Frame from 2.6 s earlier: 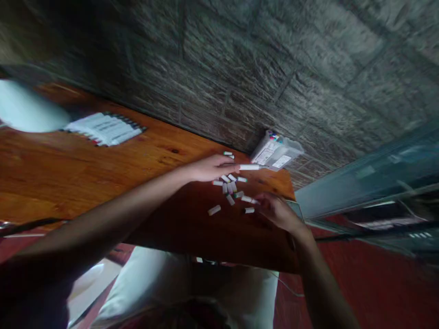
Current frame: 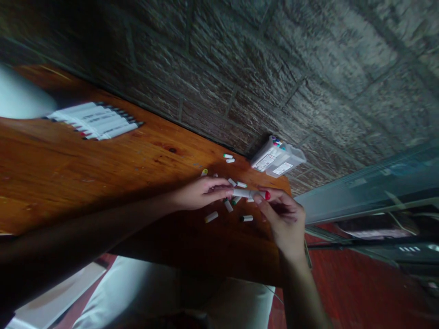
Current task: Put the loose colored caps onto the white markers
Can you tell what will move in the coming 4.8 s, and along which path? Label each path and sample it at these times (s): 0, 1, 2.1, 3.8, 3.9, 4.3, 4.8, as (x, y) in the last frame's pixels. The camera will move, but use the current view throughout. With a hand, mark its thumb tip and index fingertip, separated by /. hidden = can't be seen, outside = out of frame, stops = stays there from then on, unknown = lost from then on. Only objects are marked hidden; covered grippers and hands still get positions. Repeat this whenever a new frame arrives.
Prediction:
white dual-tip marker: (240, 193) (249, 195) hidden hidden hidden hidden hidden
red-ended marker cap: (263, 196) hidden hidden (283, 144) stops
white dual-tip marker: hidden hidden hidden (143, 142) (155, 147) (211, 170) (223, 185)
left hand: (232, 195)/(235, 196) (228, 196)/(233, 188) (219, 162)/(204, 180) (148, 139)/(144, 140) unknown

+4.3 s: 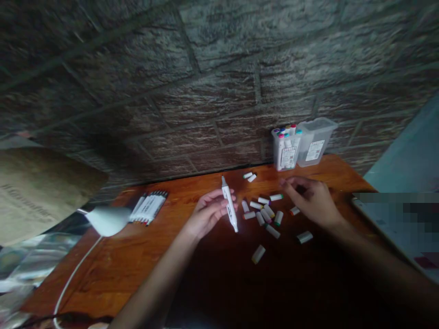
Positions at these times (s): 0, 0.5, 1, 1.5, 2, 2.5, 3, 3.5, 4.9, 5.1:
white dual-tip marker: (229, 204) (247, 215) (245, 221) (245, 216) (253, 213) (282, 197) (284, 197) (300, 198) (304, 204) (292, 214)
yellow-ended marker cap: (237, 207) (237, 207) (237, 207) (237, 207) (237, 207) (237, 207) (232, 199) (244, 208) (245, 209) (246, 213)
left hand: (231, 201)/(232, 190) (245, 214)/(248, 202) (245, 223)/(248, 210) (245, 217)/(248, 204) (254, 217)/(246, 214) (233, 203)/(230, 193) (234, 199)/(235, 196) (244, 202)/(244, 209) (246, 214)/(249, 205) (248, 219)/(250, 209)
right hand: (283, 181)/(285, 192) (277, 195)/(275, 192) (276, 201)/(274, 200) (277, 200)/(275, 197) (260, 210)/(255, 212) (281, 177)/(284, 191) (283, 182)/(273, 175) (268, 206)/(264, 202) (267, 211)/(265, 206) (265, 217)/(260, 213)

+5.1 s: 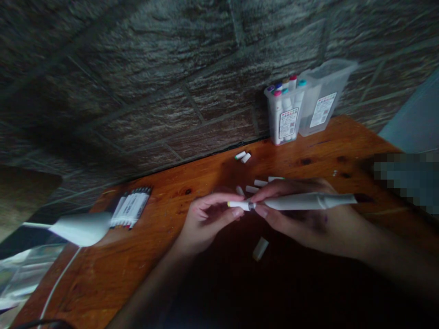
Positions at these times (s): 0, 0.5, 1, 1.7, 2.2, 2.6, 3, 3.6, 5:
white dual-tip marker: (302, 202) (298, 156) (300, 144) (291, 193) (309, 170) (311, 176) (307, 167) (302, 164) (296, 169)
yellow-ended marker cap: (238, 206) (236, 200) (235, 197) (242, 197) (236, 199) (237, 194) (235, 195) (216, 196) hidden
orange-ended marker cap: (246, 204) (246, 204) (246, 204) (246, 204) (246, 204) (246, 204) (246, 204) (246, 204) (240, 193)
left hand: (241, 213)/(242, 200) (234, 210)/(231, 203) (239, 206)/(237, 187) (239, 203)/(239, 190) (234, 205)/(234, 192) (235, 201)/(236, 190) (231, 195)/(239, 192) (230, 197)/(226, 206) (239, 202)/(242, 191)
right hand: (263, 211)/(256, 205) (271, 181)/(269, 179) (303, 139)/(279, 142) (267, 202)/(258, 195) (276, 180)/(272, 171) (274, 187)/(269, 180) (276, 177)/(273, 173) (275, 173)/(273, 174) (271, 183)/(270, 181)

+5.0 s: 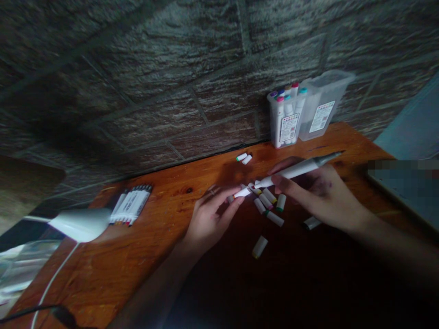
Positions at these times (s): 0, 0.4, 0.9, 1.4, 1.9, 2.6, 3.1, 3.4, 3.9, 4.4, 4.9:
white dual-tip marker: (296, 170) (289, 177) (283, 181) (284, 182) (284, 183) (285, 183) (285, 183) (286, 185) (285, 186) (289, 191) (289, 196)
orange-ended marker cap: (241, 193) (243, 195) (250, 201) (251, 202) (253, 204) (253, 205) (254, 207) (256, 209) (255, 208) (249, 205) (262, 214)
left hand: (240, 201)/(243, 191) (241, 204)/(246, 193) (248, 210)/(253, 201) (249, 211)/(253, 202) (251, 213)/(256, 204) (251, 215)/(256, 205) (252, 215)/(256, 206) (254, 217)/(258, 208) (254, 217)/(258, 208) (249, 212)/(253, 201) (266, 222)/(265, 215)
right hand: (273, 182)/(272, 181) (269, 189)/(265, 186) (266, 198)/(260, 194) (266, 199)/(258, 193) (265, 200)/(259, 198) (265, 201)/(259, 199) (264, 201)/(259, 202) (265, 205)/(260, 209) (264, 208)/(261, 207) (264, 208)/(256, 200) (267, 184)/(265, 201)

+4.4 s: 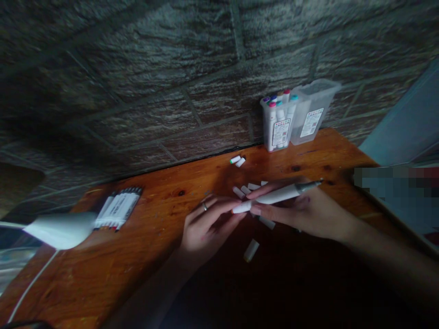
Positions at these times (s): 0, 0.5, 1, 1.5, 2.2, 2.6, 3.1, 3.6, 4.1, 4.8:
white dual-tip marker: (279, 195) (280, 200) (278, 198) (280, 208) (275, 194) (263, 188) (216, 170) (200, 163) (240, 193) (242, 197)
orange-ended marker cap: (241, 208) (255, 217) (259, 219) (255, 214) (250, 207) (246, 205) (204, 193) (197, 180) (220, 206) (221, 208)
orange-ended marker cap: hidden hidden hidden hidden hidden hidden (286, 201) (297, 190) (284, 161) (270, 185)
left hand: (240, 215)/(245, 205) (257, 225)/(257, 219) (257, 222)/(261, 221) (238, 201)/(242, 205) (247, 215)/(253, 206) (242, 210)/(249, 208) (211, 188)/(220, 189) (203, 177)/(205, 181) (235, 204)/(243, 203) (236, 207)/(243, 205)
right hand: (255, 212)/(248, 203) (258, 188)/(256, 204) (249, 194)/(251, 208) (248, 197)/(277, 221) (288, 159)/(278, 189) (258, 192)/(258, 188) (275, 196)/(271, 188) (292, 196)/(289, 191) (289, 165)/(291, 153) (272, 189)/(275, 181)

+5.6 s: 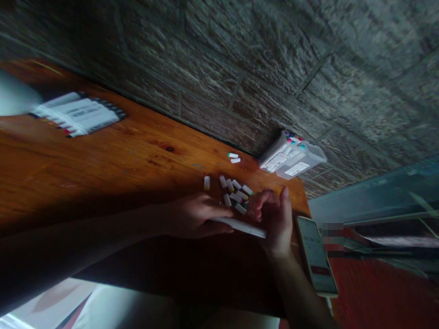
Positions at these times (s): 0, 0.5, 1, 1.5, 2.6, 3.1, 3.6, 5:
white dual-tip marker: (237, 225) (233, 187) (235, 194) (236, 192) (251, 185) (250, 185) (257, 181) (253, 183)
orange-ended marker cap: (215, 218) (211, 189) (213, 191) (212, 188) (227, 179) (225, 180) (232, 173) (231, 177)
orange-ended marker cap: (259, 233) (256, 186) (258, 197) (258, 196) (275, 191) (275, 192) (280, 190) (274, 188)
left hand: (232, 236)/(234, 232) (229, 197)/(234, 193) (228, 198)/(232, 192) (228, 194)/(224, 195) (225, 191)/(227, 194) (225, 198)/(226, 201) (225, 199)/(227, 203) (226, 187)/(228, 186)
right hand: (291, 190)/(264, 215) (269, 184)/(260, 197) (262, 186)/(257, 199) (264, 185)/(258, 200) (280, 180)/(275, 189) (281, 180)/(275, 188) (286, 179)/(280, 187) (283, 180)/(279, 195)

